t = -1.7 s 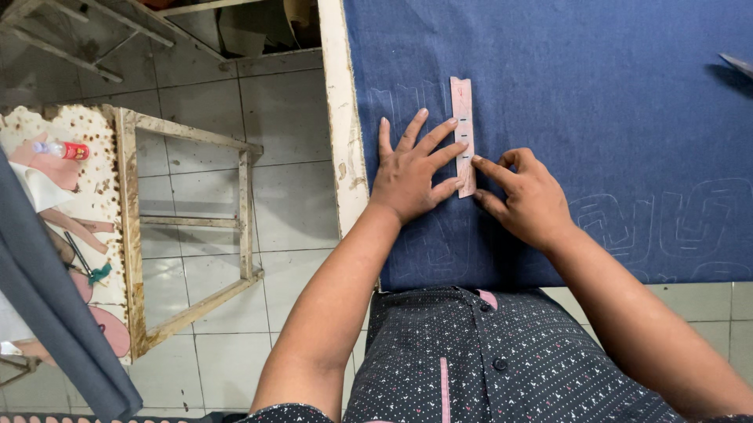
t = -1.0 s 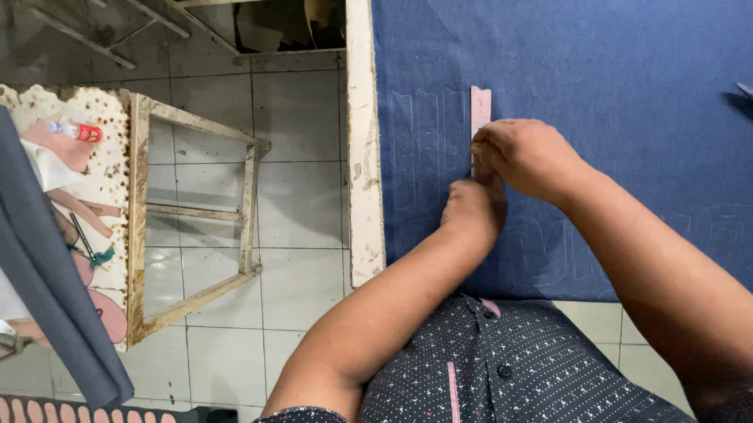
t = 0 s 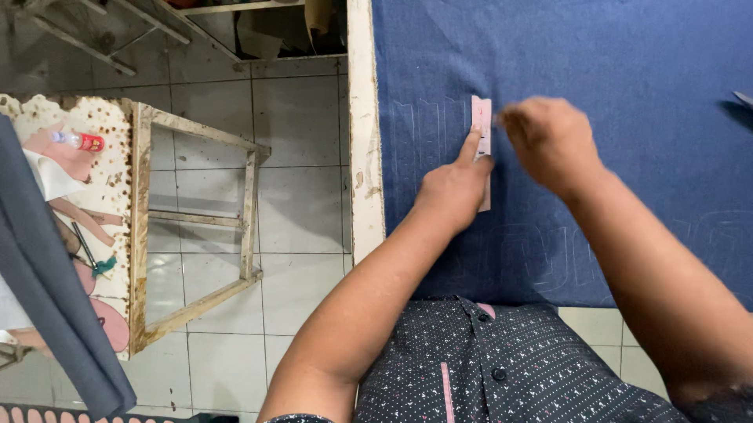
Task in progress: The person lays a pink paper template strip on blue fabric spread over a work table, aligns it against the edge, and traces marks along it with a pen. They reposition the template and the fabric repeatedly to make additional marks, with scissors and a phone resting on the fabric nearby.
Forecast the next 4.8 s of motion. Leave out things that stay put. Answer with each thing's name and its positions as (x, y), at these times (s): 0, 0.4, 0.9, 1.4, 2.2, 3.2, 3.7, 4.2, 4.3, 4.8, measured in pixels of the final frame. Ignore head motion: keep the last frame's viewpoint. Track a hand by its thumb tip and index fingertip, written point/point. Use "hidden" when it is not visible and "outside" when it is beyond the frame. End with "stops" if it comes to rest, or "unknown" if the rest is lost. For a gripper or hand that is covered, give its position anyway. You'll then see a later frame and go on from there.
pink paper template strip: (482, 153) (487, 153) (488, 156) (487, 155) (484, 154) (479, 153) (498, 153) stops
thin marking pen: (498, 121) (506, 204) (500, 213) (500, 194) (501, 165) (492, 137) (524, 187) (514, 197) (514, 197) (520, 194)
left hand: (474, 185)/(488, 164) (475, 177)/(480, 148) (478, 189)/(488, 146) (475, 147)/(483, 150) (477, 182)/(477, 149) (471, 180)/(471, 150) (492, 187)/(494, 138) stops
right hand: (503, 123)/(507, 123) (512, 215)/(512, 207) (505, 226)/(504, 218) (489, 189)/(487, 182) (503, 170)/(502, 163) (494, 137)/(495, 131) (519, 197)/(516, 174) (505, 212)/(506, 176) stops

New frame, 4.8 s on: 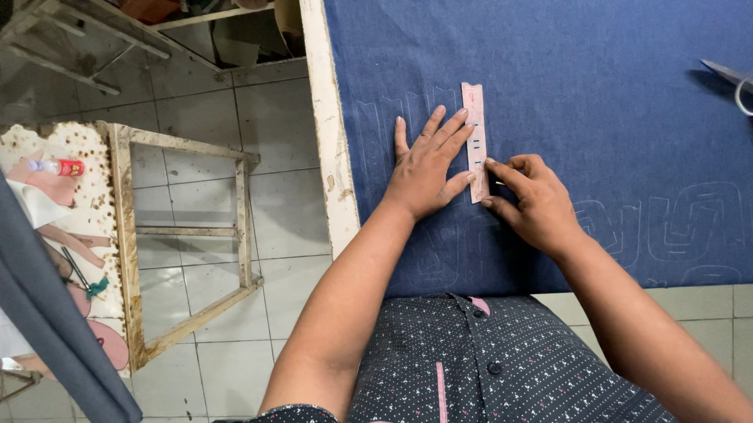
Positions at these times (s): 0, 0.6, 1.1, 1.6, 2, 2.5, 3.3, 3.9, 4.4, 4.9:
thin marking pen: (499, 182) (490, 151) (481, 121) (483, 99) (484, 81) (496, 183) (485, 203) (495, 161) (494, 148) (486, 143)
left hand: (471, 177)/(469, 126) (473, 188)/(476, 142) (490, 174)/(467, 133) (494, 164)/(470, 136) (485, 167)/(487, 156) (474, 181)/(475, 152) (472, 168)/(474, 138) (475, 174)/(478, 135) (475, 173)/(475, 135) (471, 171)/(465, 142)
right hand: (487, 204)/(487, 163) (493, 198)/(488, 164) (487, 124)/(486, 115) (470, 93)/(471, 99) (486, 74)/(489, 77) (506, 193)/(504, 187) (492, 213)/(487, 204) (502, 158)/(505, 155) (501, 151)/(502, 146) (493, 145)/(492, 138)

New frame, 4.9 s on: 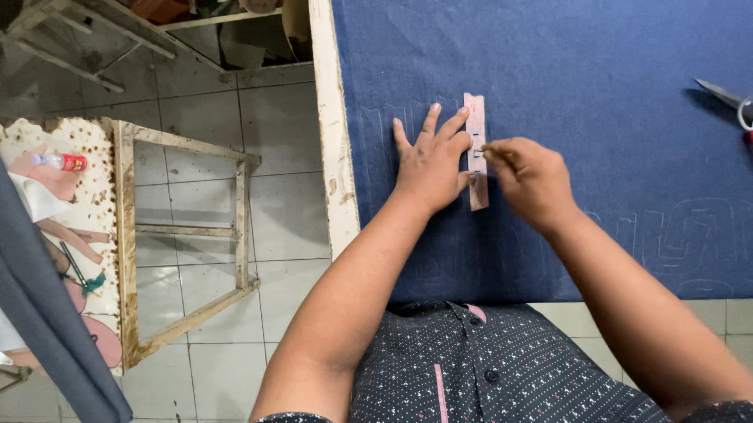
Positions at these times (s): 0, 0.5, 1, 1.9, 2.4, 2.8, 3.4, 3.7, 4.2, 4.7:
pink paper template strip: (476, 152) (474, 150) (495, 147) (496, 148) (496, 148) (492, 137) (494, 137) (496, 140) (499, 148) (498, 149)
thin marking pen: (486, 152) (492, 129) hidden hidden hidden hidden hidden (505, 91) (516, 196) (517, 201)
left hand: (470, 179)/(465, 150) (467, 179)/(464, 146) (488, 177)/(490, 127) (490, 187)/(495, 139) (489, 194)/(495, 139) (507, 168)/(490, 142) (508, 163)/(482, 130) (505, 175)/(501, 165) (490, 177)/(493, 157) (492, 188)/(495, 137)
right hand: (493, 153)/(493, 146) (502, 125)/(498, 123) (531, 189)/(523, 164) (507, 207)/(506, 172) (512, 204)/(509, 172) (505, 129)/(504, 125) (492, 83)/(495, 86) (512, 87)/(516, 89) (528, 209)/(521, 202) (528, 209)/(527, 203)

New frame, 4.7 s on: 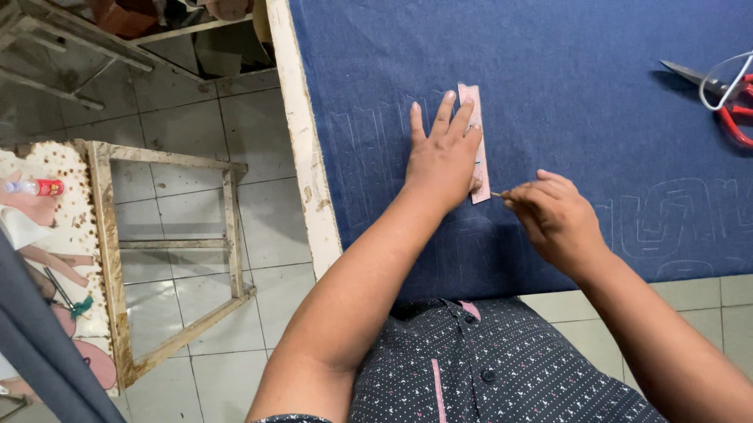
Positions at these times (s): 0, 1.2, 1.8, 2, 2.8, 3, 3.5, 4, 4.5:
thin marking pen: (500, 195) (485, 206) (476, 153) (483, 205) (491, 151) (488, 163) (487, 163) (486, 146) (478, 143)
left hand: (475, 183)/(474, 131) (473, 181)/(476, 131) (452, 150)/(473, 133) (468, 169)/(474, 134) (468, 175)/(467, 138) (468, 176)/(466, 141) (467, 174)/(465, 140) (466, 174)/(461, 141) (465, 176)/(459, 144)
right hand: (511, 202)/(510, 196) (490, 216)/(491, 208) (478, 159)/(480, 156) (488, 208)/(492, 201) (498, 150)/(501, 146) (498, 160)/(500, 155) (495, 165)/(498, 161) (492, 145)/(496, 141) (484, 143)/(488, 139)

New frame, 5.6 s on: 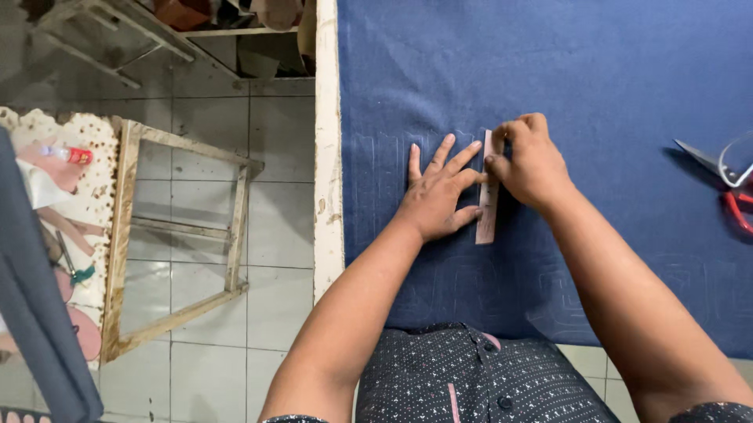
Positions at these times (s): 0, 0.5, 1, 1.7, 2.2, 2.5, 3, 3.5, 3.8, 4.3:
pink paper template strip: (488, 188) (529, 165) (506, 179) (502, 181) (503, 181) (503, 171) (506, 170) (502, 173) (501, 180) (504, 181)
thin marking pen: hidden hidden hidden hidden hidden (509, 166) (514, 147) (518, 128) (516, 222) (515, 241)
left hand: (477, 216)/(482, 182) (475, 189)/(477, 149) (490, 217)/(498, 171) (491, 218)/(496, 174) (494, 229)/(501, 191) (509, 213)/(489, 188) (508, 220)/(510, 198) (501, 211)/(501, 203) (490, 209)/(496, 198) (487, 211)/(497, 183)
right hand: (493, 155)/(501, 134) (543, 224)/(537, 210) (514, 224)/(516, 189) (513, 228)/(513, 190) (531, 203)/(527, 181) (513, 174)/(515, 166) (510, 138)/(509, 137) (525, 126)/(526, 122) (526, 236)/(523, 227) (525, 252)/(527, 245)

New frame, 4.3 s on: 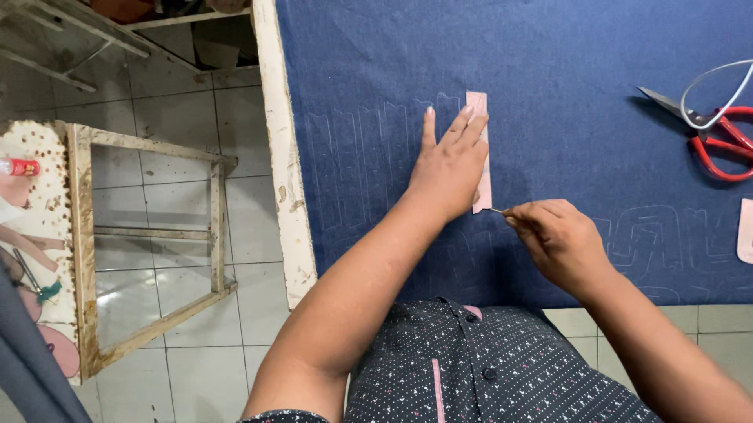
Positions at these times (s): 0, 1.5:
thin marking pen: (500, 213) (495, 194)
left hand: (469, 184)/(477, 154) (475, 197)/(473, 125)
right hand: (511, 223)/(512, 215) (500, 198)/(501, 191)

